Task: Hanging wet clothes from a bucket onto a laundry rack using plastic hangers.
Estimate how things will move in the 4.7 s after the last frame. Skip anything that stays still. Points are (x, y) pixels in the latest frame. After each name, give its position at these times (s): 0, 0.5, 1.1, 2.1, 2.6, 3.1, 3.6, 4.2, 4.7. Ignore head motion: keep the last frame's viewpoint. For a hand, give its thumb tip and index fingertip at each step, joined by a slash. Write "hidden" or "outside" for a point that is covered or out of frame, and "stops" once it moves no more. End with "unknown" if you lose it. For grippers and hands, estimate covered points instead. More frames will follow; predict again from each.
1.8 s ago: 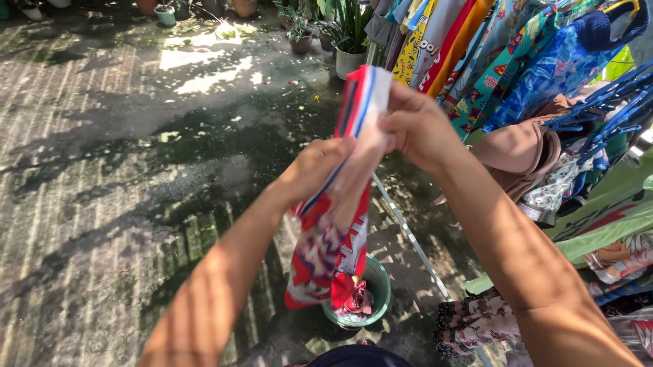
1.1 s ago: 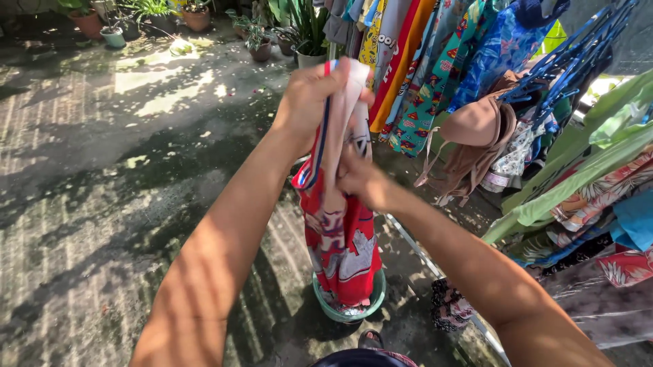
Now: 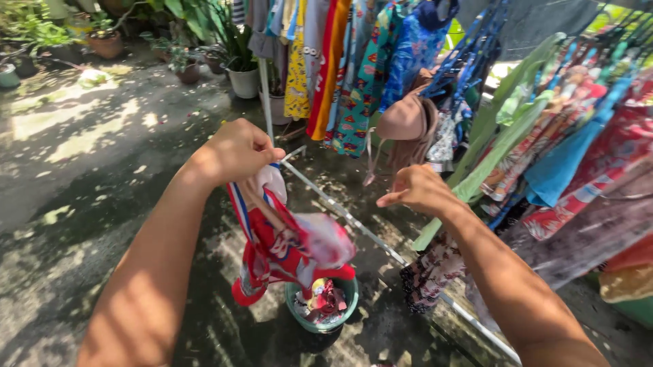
red and cream basketball jersey: (286, 240) (399, 229) outside outside outside outside (591, 226) (555, 223) (395, 147)
blue plastic hanger: hidden hidden hidden hidden outside outside outside outside (530, 55)
left hand: (286, 154)/(271, 161) (499, 64)/(512, 69) outside outside outside outside outside/(625, 58) (609, 98)/(615, 67) (428, 42)/(425, 18)
right hand: (380, 200)/(400, 191) (416, 254)/(414, 255) outside outside outside outside outside outside (430, 178)/(440, 150)

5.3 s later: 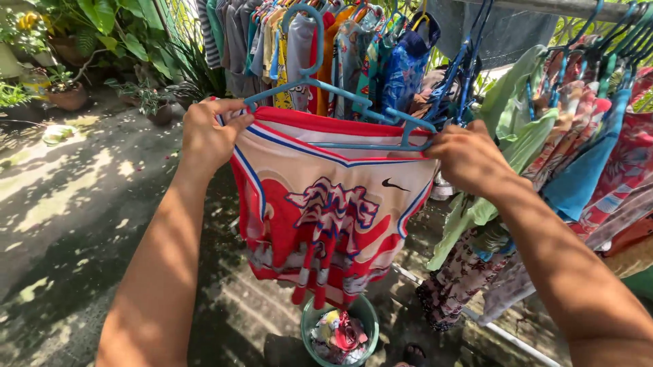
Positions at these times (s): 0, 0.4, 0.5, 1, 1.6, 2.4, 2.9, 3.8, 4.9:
red and cream basketball jersey: (326, 204) (374, 230) (385, 229) (529, 284) (551, 236) (531, 128) stops
blue plastic hanger: (321, 107) (401, 116) (424, 122) (582, 182) (586, 126) (587, 81) stops
small dusty pink garment: hidden hidden hidden hidden hidden hidden hidden (365, 342) (368, 279)
left hand: (252, 121)/(242, 105) (332, 111)/(328, 97) (359, 112)/(356, 96) (546, 131)/(558, 77) (482, 98)/(508, 100) (450, 104)/(451, 106) (386, 219)/(404, 213) (325, 326)/(333, 323) (361, 274)/(362, 278)
right hand: (450, 163)/(428, 162) (507, 157)/(488, 135) (518, 178)/(507, 146) outside/(633, 157) outside/(643, 93) (506, 85)/(530, 68) (414, 209)/(430, 196) (347, 365)/(354, 358) (349, 309)/(352, 303)

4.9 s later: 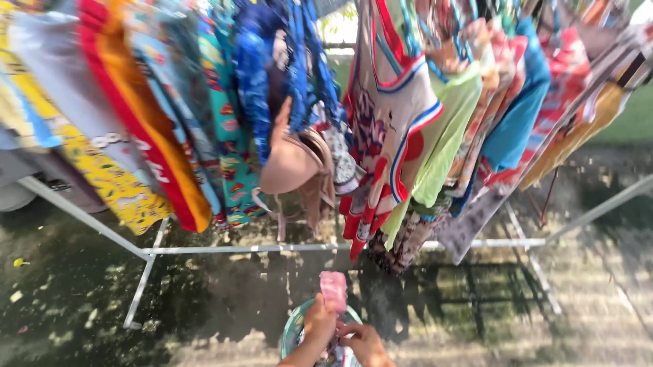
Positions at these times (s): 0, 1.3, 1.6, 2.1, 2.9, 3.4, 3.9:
small dusty pink garment: (333, 293) (331, 220) (346, 168) (358, 76) (347, 52) (354, 60) hidden
left hand: (332, 307)/(334, 307) (345, 172)/(338, 176) (344, 115)/(339, 105) (359, 55)/(361, 57) (354, 34)/(347, 29) (365, 42)/(363, 44) (358, 169)/(359, 154)
right hand: (340, 345)/(338, 334) (324, 83)/(314, 74) (318, 54)/(308, 48) outside outside (361, 6)/(369, 6) (366, 164)/(370, 154)

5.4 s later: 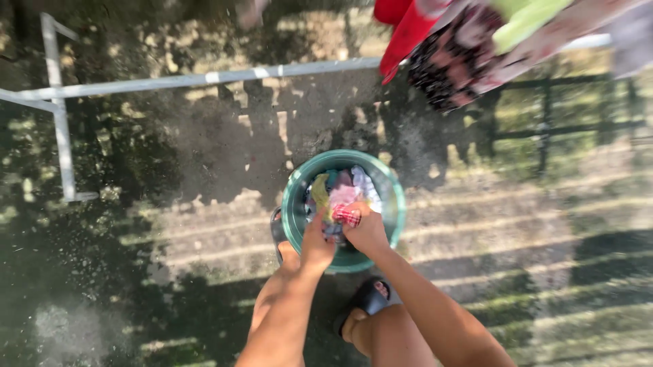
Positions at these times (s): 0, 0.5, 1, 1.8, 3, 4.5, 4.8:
red plaid shorts: (347, 215) (362, 250) (400, 318) (500, 213) hidden hidden hidden
left hand: (331, 236)/(325, 213) (310, 222)/(323, 206) (356, 363)/(418, 327) (282, 304)/(283, 285) unknown
right hand: (348, 224)/(350, 210) (433, 253)/(440, 218) (585, 350)/(478, 270) outside unknown

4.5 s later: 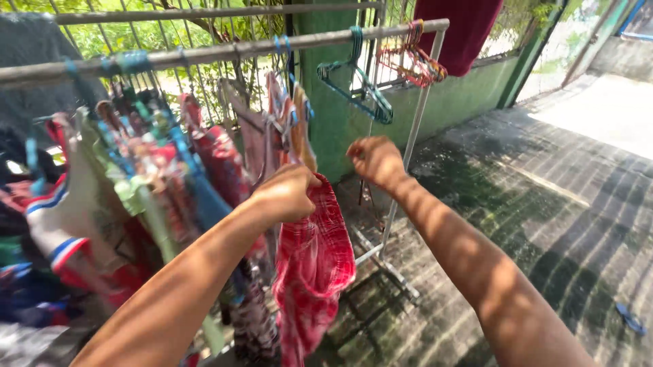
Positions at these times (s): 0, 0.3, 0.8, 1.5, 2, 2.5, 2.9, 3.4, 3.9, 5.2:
red plaid shorts: (311, 265) (339, 183) (347, 196) (328, 180) (324, 191) (414, 174) (338, 168) (263, 168) (74, 345) (74, 345)
dark teal plastic hanger: hidden (343, 89) (331, 78) (341, 96) (334, 157) (373, 127) (295, 124) (233, 92) hidden hidden
left hand: (307, 205)/(317, 183) (310, 167)/(318, 153) (300, 158)/(311, 139) (289, 131)/(290, 125) (245, 150)/(242, 138) (249, 111)/(247, 103) (217, 123)/(205, 125) (227, 140)/(224, 133) (207, 322)/(203, 311) outside
right hand: (356, 161)/(350, 157) (357, 111)/(361, 93) (350, 96)/(347, 86) (345, 133)/(337, 131) (377, 168)/(365, 154) (416, 133)/(402, 121) (325, 130)/(312, 113) (237, 109)/(236, 91) (218, 312)/(197, 300) outside

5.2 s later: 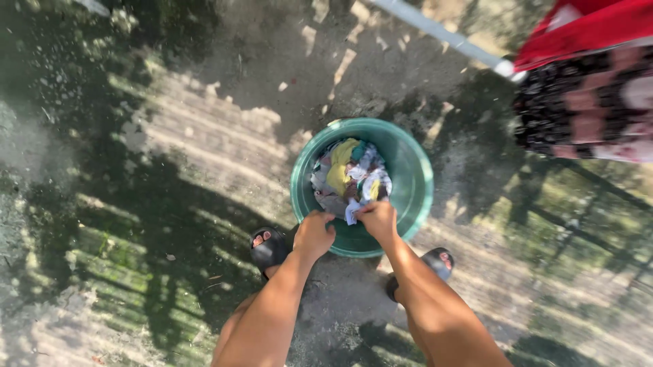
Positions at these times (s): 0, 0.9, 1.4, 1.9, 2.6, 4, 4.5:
light blue striped garment: (362, 194) (413, 288) hidden hidden hidden hidden hidden
left hand: (332, 228)/(333, 215) (440, 166)/(441, 211) unknown
right hand: (353, 216)/(361, 214) outside/(576, 314) unknown

